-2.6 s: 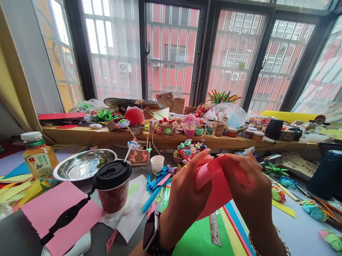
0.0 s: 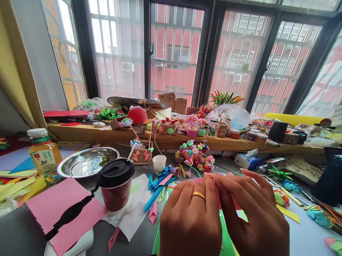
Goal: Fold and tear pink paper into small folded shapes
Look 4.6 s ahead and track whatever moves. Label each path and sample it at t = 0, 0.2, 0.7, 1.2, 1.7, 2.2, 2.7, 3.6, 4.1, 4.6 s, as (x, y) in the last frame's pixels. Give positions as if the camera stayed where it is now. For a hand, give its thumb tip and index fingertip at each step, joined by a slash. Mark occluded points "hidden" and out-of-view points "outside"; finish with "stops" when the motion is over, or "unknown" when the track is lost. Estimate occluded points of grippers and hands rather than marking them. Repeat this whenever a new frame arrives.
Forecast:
reddish-pink paper sheet: (222, 196) (222, 199) (207, 241) (210, 242) (211, 239) (217, 242) (221, 248) (221, 241) (214, 238) (218, 238)
left hand: (209, 189)/(211, 179) (209, 188)/(211, 179) (202, 213)/(207, 229) (206, 216)/(215, 228) (209, 211)/(212, 225) (214, 215)/(217, 225) (218, 224)/(220, 236) (218, 212)/(221, 223) (215, 206)/(217, 214) (218, 208)/(218, 217)
right hand: (225, 187)/(215, 185) (222, 185)/(213, 183) (217, 216)/(216, 223) (218, 216)/(221, 225) (218, 211)/(220, 222) (225, 214)/(226, 226) (229, 228)/(234, 241) (225, 213)/(228, 222) (223, 203)/(224, 212) (223, 206)/(226, 215)

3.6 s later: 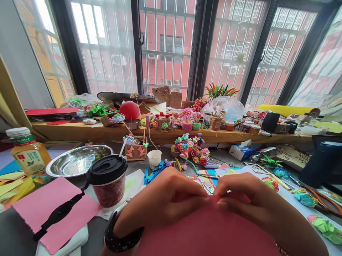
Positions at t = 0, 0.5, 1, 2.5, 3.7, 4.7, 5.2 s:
reddish-pink paper sheet: (208, 230) (202, 228) (206, 228) (206, 227) (192, 195) (200, 181) (203, 178)
left hand: (206, 202)/(209, 213) (203, 197)/(206, 205) (206, 199)/(207, 207) (203, 210)/(187, 206) (188, 162)/(185, 157) (180, 157)/(178, 157) (179, 154)/(181, 152)
right hand: (213, 203)/(217, 212) (212, 193)/(213, 202) (212, 197)/(215, 205) (214, 202)/(215, 205) (218, 169)/(218, 172) (228, 153)/(230, 156) (234, 151)/(236, 156)

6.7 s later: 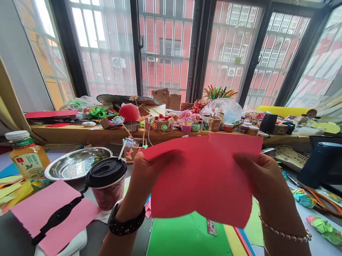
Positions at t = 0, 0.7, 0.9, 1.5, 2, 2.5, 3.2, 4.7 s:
reddish-pink paper sheet: (203, 178) (201, 170) (202, 173) (205, 184) (205, 181) (203, 183) (197, 165) (199, 187)
left hand: (176, 154)/(177, 152) (170, 154)/(168, 147) (173, 153)/(171, 147) (169, 154)/(170, 152) (172, 152)/(171, 149) (171, 152)/(170, 154) (174, 154)/(173, 150) (172, 156)/(173, 153)
right hand: (232, 153)/(234, 156) (236, 157)/(235, 155) (233, 157)/(233, 158) (231, 156)/(233, 157) (227, 155)/(228, 155) (225, 154)/(225, 156) (223, 154)/(225, 155) (222, 153)/(223, 157)

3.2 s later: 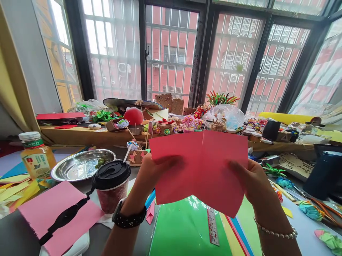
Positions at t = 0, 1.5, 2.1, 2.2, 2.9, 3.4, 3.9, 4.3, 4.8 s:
reddish-pink paper sheet: (200, 169) (202, 191) (199, 179) (199, 177) (201, 187) (196, 172) (197, 182) (194, 164) (195, 172)
left hand: (179, 159)/(177, 154) (177, 160)/(178, 157) (174, 155)/(172, 153) (174, 155)/(172, 152) (175, 156)/(174, 153) (176, 154)/(174, 156) (174, 155)/(170, 154) (176, 158)/(173, 154) (175, 155)/(171, 157)
right hand: (226, 159)/(227, 161) (224, 159)/(225, 163) (226, 159)/(227, 163) (226, 158)/(227, 162) (223, 159)/(222, 161) (220, 160)/(219, 164) (216, 160)/(216, 162) (218, 159)/(218, 161) (219, 159)/(219, 163)

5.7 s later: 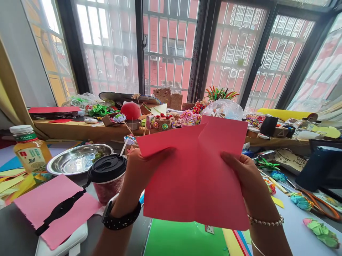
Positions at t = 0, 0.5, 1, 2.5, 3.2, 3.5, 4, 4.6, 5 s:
reddish-pink paper sheet: (196, 174) (194, 164) (194, 174) (191, 171) (195, 182) (188, 173) (183, 175) (177, 164) (183, 164)
left hand: (172, 150)/(169, 149) (173, 149)/(169, 152) (171, 149)/(168, 150) (156, 137)/(160, 128) (179, 162)/(182, 167) (169, 159)/(171, 162) (177, 163)/(178, 167) (165, 147)/(166, 150) (170, 144)/(170, 148)
right hand: (219, 152)/(219, 155) (217, 155)/(218, 157) (215, 154)/(216, 155) (206, 156)/(203, 157) (197, 168)/(190, 169) (200, 166)/(194, 166) (197, 166)/(192, 166) (219, 148)/(212, 147) (207, 159)/(202, 157)

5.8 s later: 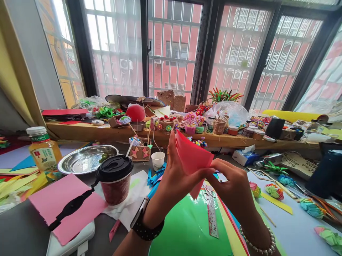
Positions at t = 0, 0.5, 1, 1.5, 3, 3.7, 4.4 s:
reddish-pink paper sheet: (193, 160) (194, 168) (202, 167) (216, 177) (206, 175) (204, 175) (213, 208)
left hand: (208, 171)/(172, 132) (202, 164)/(186, 136) (193, 156)/(194, 150) (221, 182)/(213, 154) (197, 182)/(205, 173) (198, 184)/(205, 173) (197, 193)/(206, 201)
right hand: (204, 168)/(205, 177) (205, 177)/(213, 184) (219, 157)/(242, 132) (226, 162)/(222, 160) (217, 173)/(207, 171) (216, 174)/(207, 171) (216, 189)/(212, 195)

